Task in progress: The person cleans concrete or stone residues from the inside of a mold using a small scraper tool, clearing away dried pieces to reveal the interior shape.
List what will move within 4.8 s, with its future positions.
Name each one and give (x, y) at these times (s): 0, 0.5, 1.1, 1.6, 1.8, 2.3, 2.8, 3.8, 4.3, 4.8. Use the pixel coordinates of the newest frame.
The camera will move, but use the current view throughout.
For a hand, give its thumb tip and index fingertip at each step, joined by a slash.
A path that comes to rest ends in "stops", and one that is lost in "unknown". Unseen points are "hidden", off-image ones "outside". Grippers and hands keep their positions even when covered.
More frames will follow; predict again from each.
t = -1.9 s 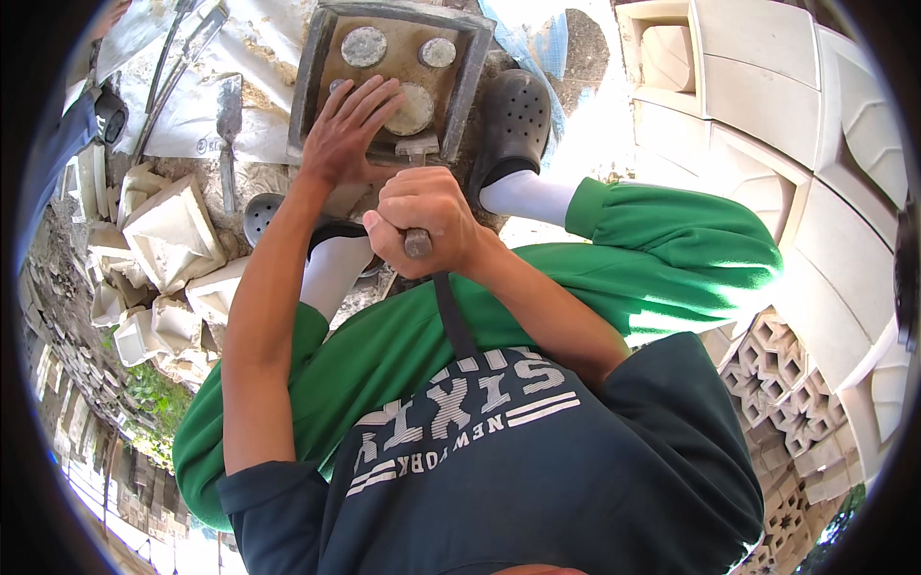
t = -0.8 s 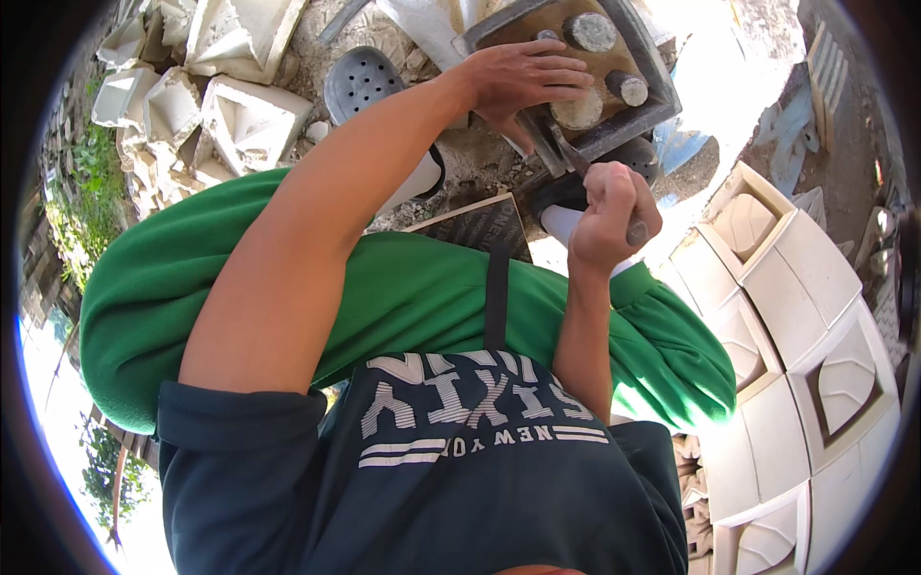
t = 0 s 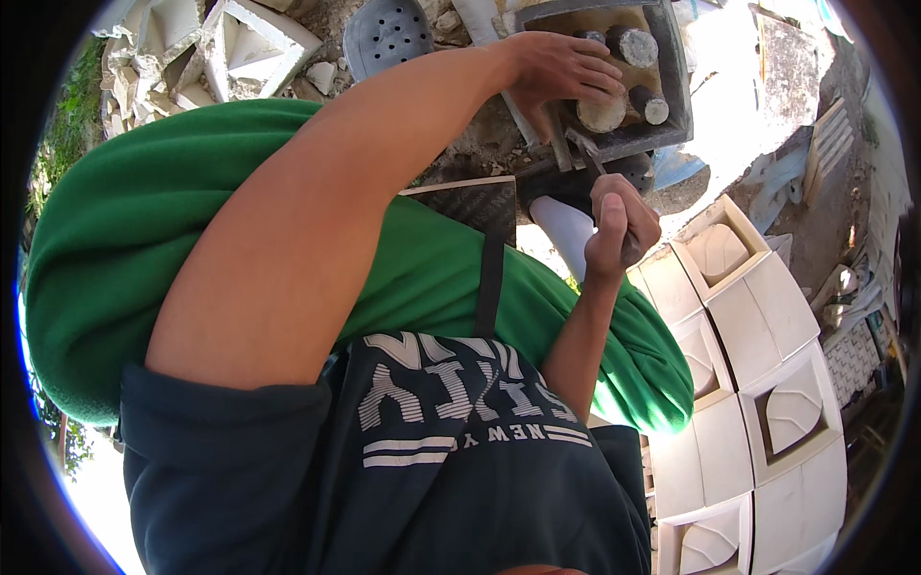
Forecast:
metal scraper tool: (596, 167) (621, 176) (612, 177) (619, 182) (613, 170) (605, 166) (604, 169) (603, 176) (596, 158) (591, 124)
left hand: (541, 129)/(611, 101) (541, 126)/(612, 100) (541, 127)/(613, 100) (538, 130)/(613, 102) (536, 127)/(612, 98) (578, 10)/outside outside outside outside unknown
right hand: (610, 203)/(610, 220) (648, 214)/(638, 222) (664, 199)/(633, 223) (671, 197)/(633, 216) (666, 188)/(632, 213) (652, 191)/(622, 219) (605, 190)/(595, 223) (570, 222)/(588, 244) (644, 201)/(616, 225) (641, 141)/(606, 151)

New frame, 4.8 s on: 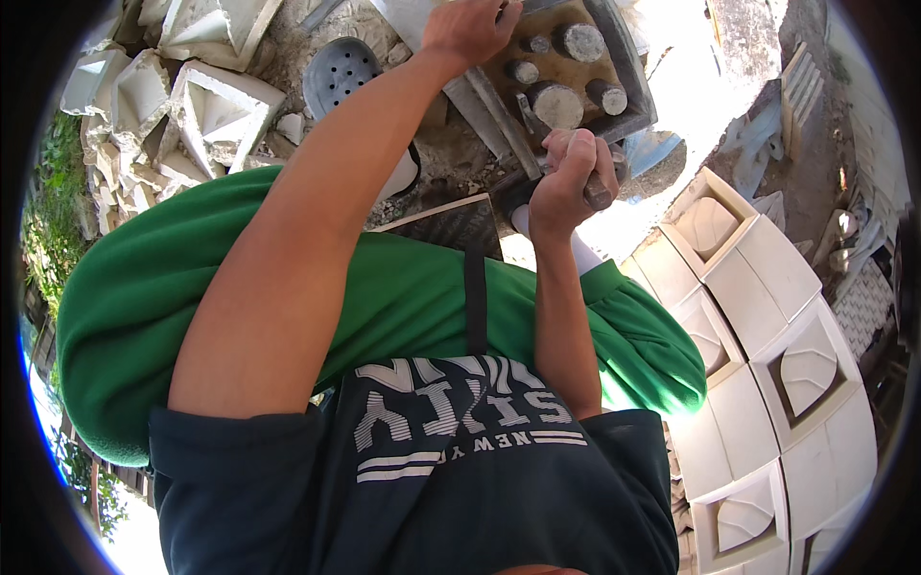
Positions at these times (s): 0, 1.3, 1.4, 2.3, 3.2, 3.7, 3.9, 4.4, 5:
metal scraper tool: (543, 132) (554, 123) (546, 113) (536, 108) (524, 64) (540, 64) (518, 61) (498, 65) (524, 60)
right hand: (594, 139)/(562, 156) (587, 160)/(572, 180) (554, 136)/(551, 159) (553, 120)/(548, 150) (592, 33)/(565, 71) (609, 49)/(580, 90) (571, 34)/(554, 76) (569, 52)/(547, 84) (591, 33)/(561, 64)

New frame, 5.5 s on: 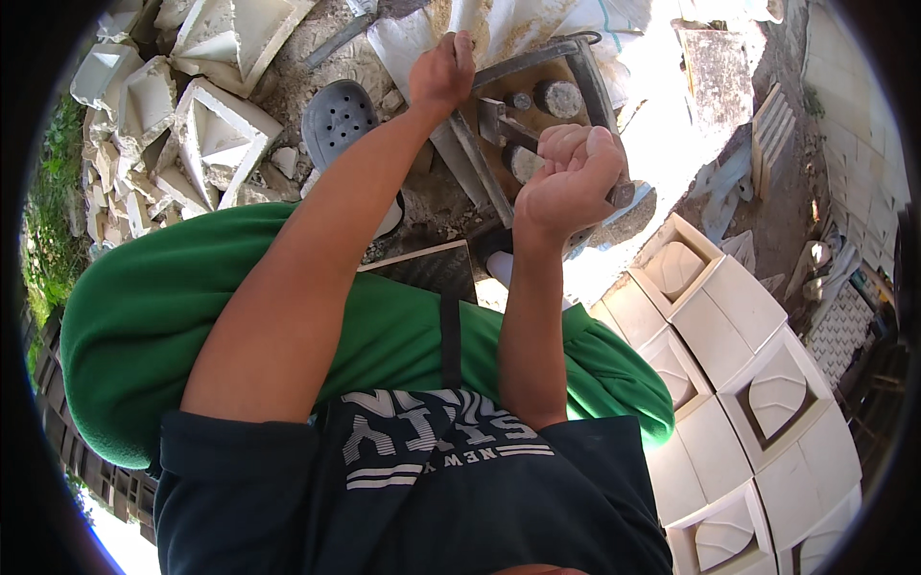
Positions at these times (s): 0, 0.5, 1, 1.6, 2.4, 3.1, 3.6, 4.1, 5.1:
metal scraper tool: (524, 137) (521, 130) (493, 122) (524, 162) (544, 215) (530, 212) (533, 211) (550, 231) (540, 210)
left hand: (464, 37)/(465, 52) (461, 38)/(461, 52) (462, 37)/(463, 55) (462, 37)/(462, 52) (466, 38)/(459, 52) (469, 40)/(460, 61) (472, 41)/(463, 59) (475, 41)/(463, 57) (493, 54)/(477, 58)
right hand: (582, 122)/(552, 149) (584, 123)/(556, 153) (539, 111)/(518, 144) (507, 183)/(516, 210) (547, 240)/(545, 258) (520, 254)/(528, 268) (517, 261)/(533, 274) (533, 279)/(551, 288) (558, 227)/(554, 253)

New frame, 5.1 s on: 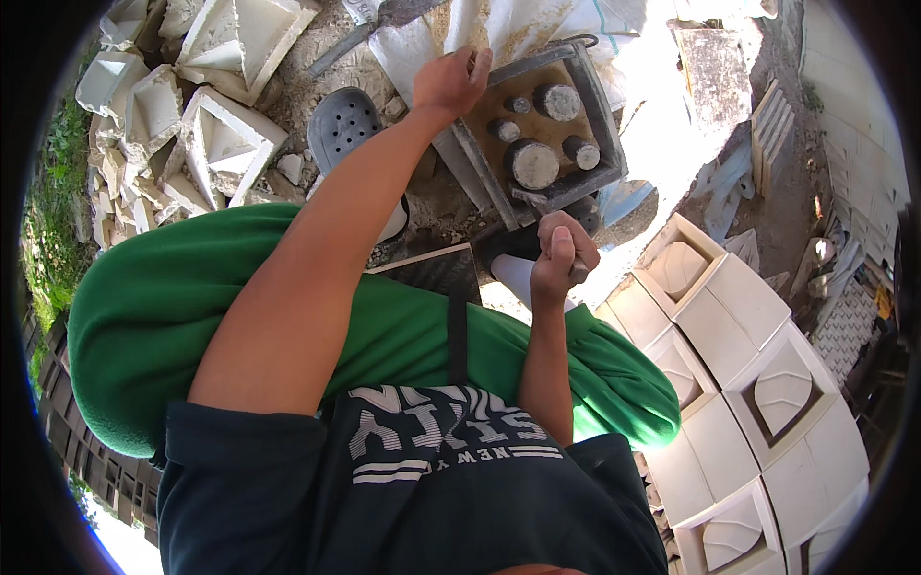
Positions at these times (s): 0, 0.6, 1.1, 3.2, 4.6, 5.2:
metal scraper tool: (543, 210) (600, 167) (557, 145) (615, 159) (550, 123) (566, 130)
left hand: (493, 56)/(478, 61) (510, 131)/(534, 67) (512, 109)/(529, 59) (506, 134)/(541, 93) (508, 140)/(533, 60) (506, 77)/(492, 52)
right hand: (561, 226)/(557, 252) (679, 198)/(640, 226) (595, 134)/(575, 166) (701, 191)/(643, 195) (611, 108)/(583, 135) (651, 121)/(631, 160)

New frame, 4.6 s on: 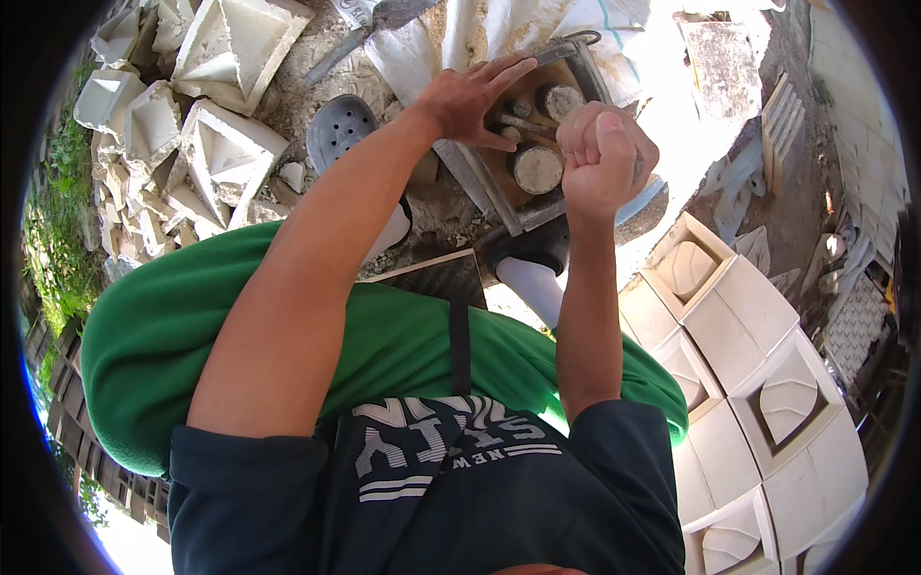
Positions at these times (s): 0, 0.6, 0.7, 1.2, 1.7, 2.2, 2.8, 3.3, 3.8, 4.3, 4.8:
metal scraper tool: (545, 132) (562, 139) (580, 160) (489, 130) (510, 136) (520, 126) (528, 127) (516, 118) (533, 134) (534, 122) (519, 120)
left hand: (508, 143)/(531, 61) (503, 80)/(489, 53) (484, 49)/(474, 56) (482, 47)/(469, 60) (487, 50)/(472, 62) (482, 49)/(470, 67) (476, 46)/(468, 60) (471, 46)/(464, 63) stops
right hand: (608, 115)/(580, 144) (651, 127)/(631, 169) (693, 178)/(658, 205) (547, 107)/(541, 149) (560, 138)/(558, 177) (577, 122)/(577, 160) (587, 129)/(575, 158) (572, 115)/(552, 141) (571, 135)/(553, 152) (575, 115)/(555, 135) (573, 111)/(549, 132)

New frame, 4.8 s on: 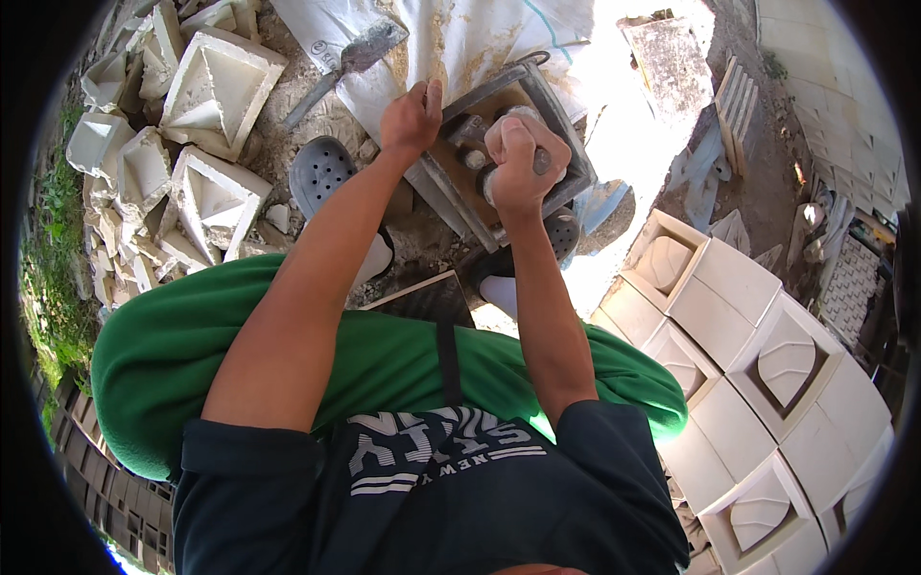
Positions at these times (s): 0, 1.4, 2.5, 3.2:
metal scraper tool: (479, 139) (567, 167) (556, 169) (569, 178)
left hand: (438, 81)/(430, 99) (475, 170)/(512, 125) stops
right hand: (526, 124)/(508, 147) (609, 167)/(604, 203) (603, 162)/(593, 198) (612, 169)/(604, 205)

